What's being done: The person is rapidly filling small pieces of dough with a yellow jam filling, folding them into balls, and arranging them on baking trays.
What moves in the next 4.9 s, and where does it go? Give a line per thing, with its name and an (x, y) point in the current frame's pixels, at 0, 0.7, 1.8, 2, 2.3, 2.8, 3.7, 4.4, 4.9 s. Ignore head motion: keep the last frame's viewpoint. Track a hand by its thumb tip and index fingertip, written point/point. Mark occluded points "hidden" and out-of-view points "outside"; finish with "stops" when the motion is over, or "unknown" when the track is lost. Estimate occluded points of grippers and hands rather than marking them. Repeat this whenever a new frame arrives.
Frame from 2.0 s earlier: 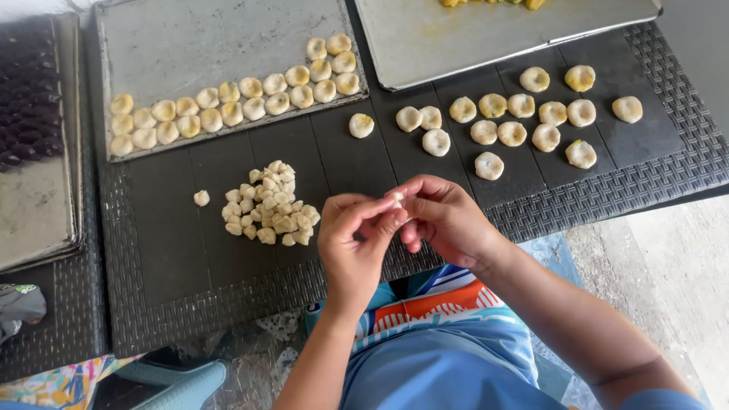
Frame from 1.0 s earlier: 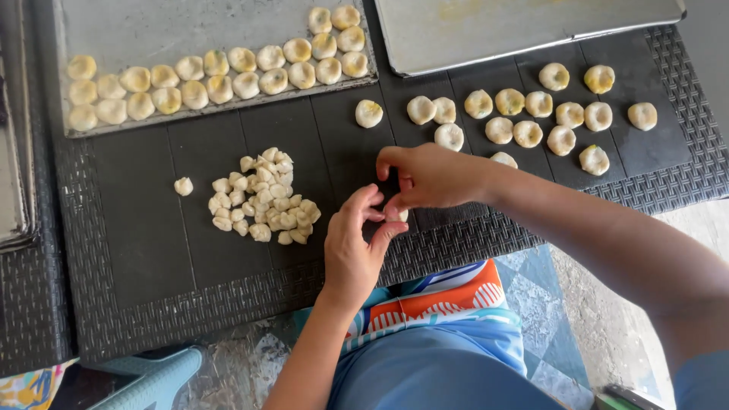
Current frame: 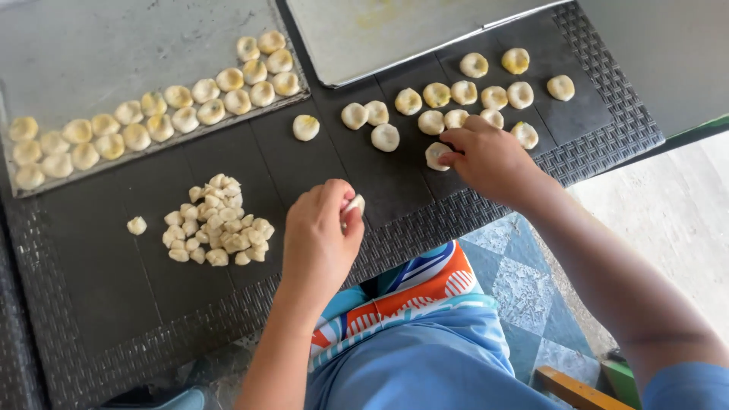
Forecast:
dimpled dough round: (354, 206) (274, 123) (190, 156) (229, 175) (235, 191) (203, 197) (171, 51) (138, 75) (151, 79)
dimpled dough round: (305, 128) (305, 128) (231, 160) (271, 181) (276, 199) (245, 200) (195, 65) stops
dimpled dough round: (439, 156) (603, 89) (580, 100) (563, 127) (558, 132) (576, 84) (220, 26) (145, 56) (173, 72)
dimpled dough round: (560, 88) (560, 88) (560, 88) (560, 88) (560, 88) (551, 92) (221, 53) (225, 59) (225, 59)
left hand: (353, 211)/(349, 202) (276, 130)/(289, 123) (221, 165)/(233, 152) (266, 181)/(273, 166) (270, 200)/(280, 184) (234, 199)/(243, 186) (194, 58)/(198, 57) (145, 72)/(139, 58) (159, 78)/(155, 72)
right hand: (439, 156)/(445, 140) (595, 76)/(596, 78) (576, 98)/(594, 90) (575, 114)/(567, 107) (548, 133)/(563, 123) (547, 91)/(561, 91) (223, 50)/(215, 51) (149, 51)/(118, 48) (171, 68)/(168, 66)

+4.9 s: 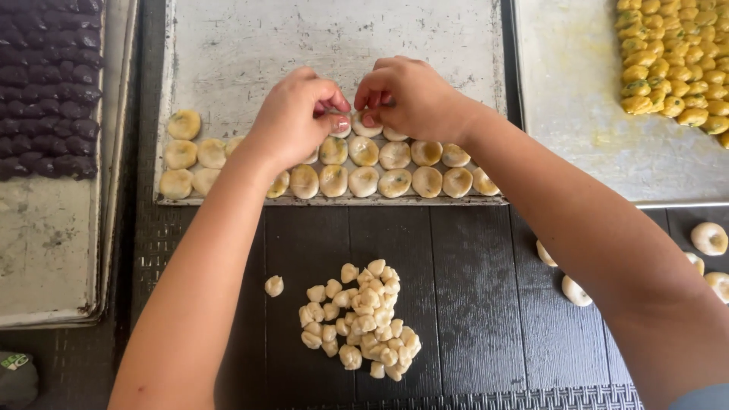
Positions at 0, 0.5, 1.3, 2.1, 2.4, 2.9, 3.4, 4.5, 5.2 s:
dimpled dough round: (547, 253) (547, 253) (536, 246) hidden hidden hidden (207, 126) (217, 127) (217, 127)
dimpled dough round: (575, 254) (575, 254) (575, 254) (532, 230) (258, 115) (275, 130) stops
yellow-stained dough round: outside outside outside outside (454, 143) (311, 103) (237, 122) (250, 126) (250, 126)
dimpled dough round: (709, 238) (709, 238) (709, 238) (696, 234) (422, 158) (304, 126) hidden (310, 125) (310, 125)
dimpled dough round: (575, 290) (575, 290) (575, 290) (575, 290) (575, 290) hidden hidden hidden (597, 243)
yellow-stained dough round: (693, 264) (693, 264) (693, 264) (693, 264) (693, 264) (693, 264) (693, 264) (693, 264) outside
left hand: (346, 123)/(345, 117) (445, 242)/(416, 133) (539, 251)/(542, 234) (544, 240)/(546, 227) (263, 113)/(266, 102) (281, 120)/(270, 114) (209, 127)/(222, 97) (445, 218)/(461, 210) (615, 263)/(606, 249)
right hand: (364, 118)/(361, 114) (424, 186)/(440, 120) outside (690, 235)/(689, 215) (413, 160)/(418, 147) (303, 131)/(301, 116) (234, 118)/(229, 111) (598, 277)/(565, 250) (721, 259)/(705, 236)

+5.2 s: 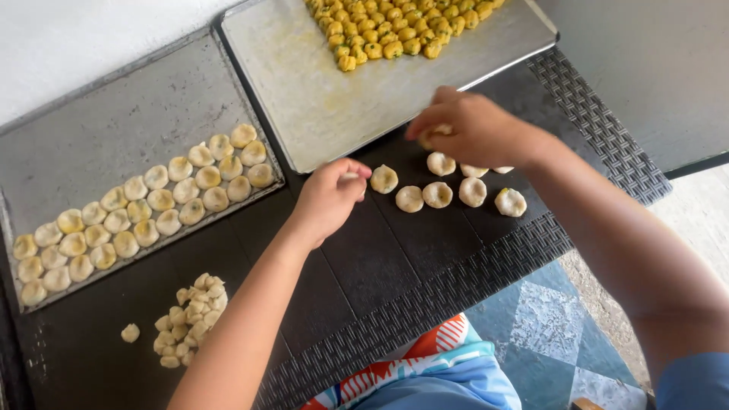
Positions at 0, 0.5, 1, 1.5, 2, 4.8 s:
dimpled dough round: (349, 179) (262, 145) (182, 113) (200, 102) hidden (202, 108)
dimpled dough round: (384, 179) (299, 144) (208, 122) stops
yellow-stained dough round: (440, 131) (381, 111) (228, 93) (223, 95) hidden (225, 97)
dimpled dough round: (441, 163) (369, 142) (230, 113) stops
left hand: (369, 187)/(367, 179) (299, 140)/(306, 128) (208, 120)/(209, 113) (209, 100)/(206, 94) (201, 88)/(215, 88) (178, 207)/(188, 199)
right hand: (426, 147)/(415, 135) (354, 133)/(353, 131) (228, 117)/(225, 107) (225, 96)/(218, 89) (296, 67)/(287, 68) (385, 82)/(367, 85)

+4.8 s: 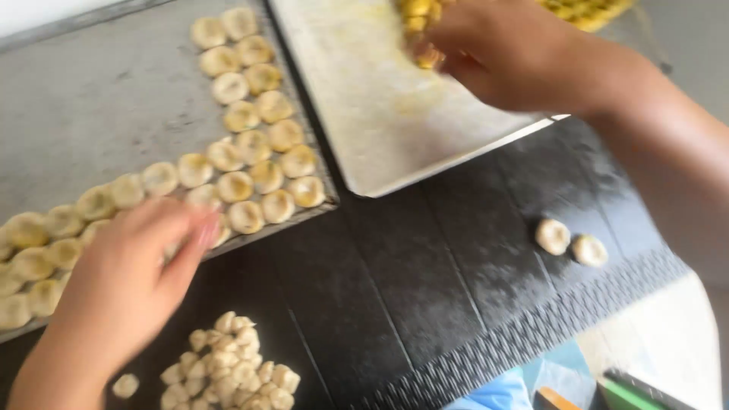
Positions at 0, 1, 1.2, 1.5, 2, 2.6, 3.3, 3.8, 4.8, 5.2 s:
dimpled dough round: (552, 236) (550, 257) (353, 131) outside outside outside stops
dimpled dough round: (589, 251) (562, 116) (381, 18) outside outside outside stops
bunch of yellow filling balls: hidden hidden hidden hidden hidden hidden hidden hidden (537, 22) (558, 25)
left hand: (205, 227)/(214, 213) (546, 253)/(546, 230) (351, 126)/(364, 116) outside outside (154, 395)/(156, 360) outside/(378, 389) (418, 402)/(390, 344) (436, 166)/(397, 175) (432, 167)/(395, 177)
right hand: (492, 96)/(462, 93) (544, 107)/(539, 85) (374, 14)/outside outside outside (449, 299)/(435, 284) (430, 353)/(407, 341) (409, 393)/(396, 341) outside outside

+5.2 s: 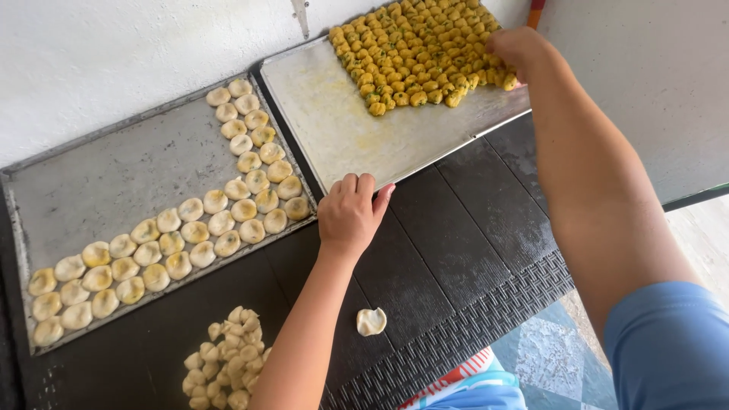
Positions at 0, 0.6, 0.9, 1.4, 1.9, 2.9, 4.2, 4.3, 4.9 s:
bunch of yellow filling balls: (484, 82) (477, 96) (477, 107) (456, 112) (438, 119) (475, 114) (465, 194) stops
left hand: (391, 183)/(366, 195) (392, 184)/(366, 194) (391, 184)/(365, 195) (390, 184)/(364, 192) (391, 186)/(366, 192) (391, 188)/(364, 197) (390, 190)/(364, 197) (385, 197)/(365, 204) (395, 373)/(375, 328)
right hand: (486, 46)/(506, 48) (455, 64)/(481, 61) (445, 72)/(468, 76) (416, 80)/(439, 73) (394, 89)/(413, 89) (389, 127)/(387, 116) (473, 187)/(470, 169) (492, 204)/(483, 185) (507, 174)/(500, 160)

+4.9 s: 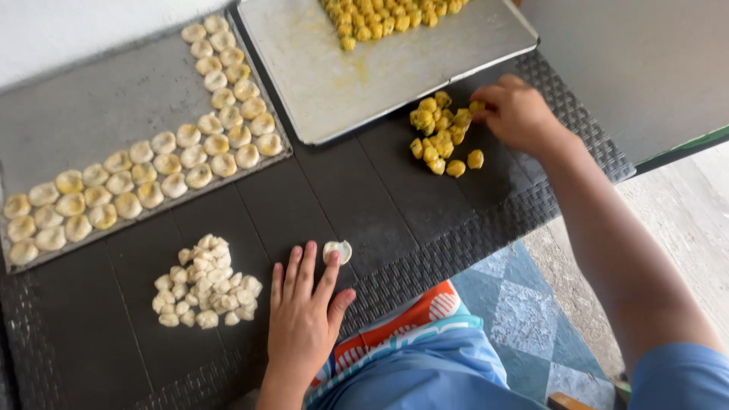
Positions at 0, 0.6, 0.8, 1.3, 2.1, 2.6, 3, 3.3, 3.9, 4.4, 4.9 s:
flattened dough wrapper: (337, 252) (337, 252) (336, 253) (340, 260) (326, 259) (332, 265) (338, 269) (334, 266) (356, 153) stops
yellow filling ball: (477, 109) (342, 238) hidden hidden hidden hidden hidden hidden hidden hidden hidden
small white dough piece: hidden hidden hidden hidden hidden hidden hidden hidden (262, 279) (319, 252) (332, 255)
left hand: (352, 292)/(334, 250) (330, 255)/(320, 238) (329, 252)/(328, 250) (326, 267)/(323, 252) (333, 274)/(325, 263) (338, 273)/(312, 247) (286, 279)/(279, 266) (252, 298)/(244, 282) (268, 289)/(255, 279) (310, 282)/(301, 251) (347, 287)/(322, 247)
right hand: (477, 114)/(472, 100) (343, 250)/(340, 233) (340, 263)/(333, 256) (337, 275)/(332, 255) (337, 253)/(325, 249) (326, 268)/(324, 238) (335, 277)/(331, 244) (338, 265)/(326, 259) (330, 251)/(324, 235) (324, 259)/(316, 250) (369, 229)/(356, 204)

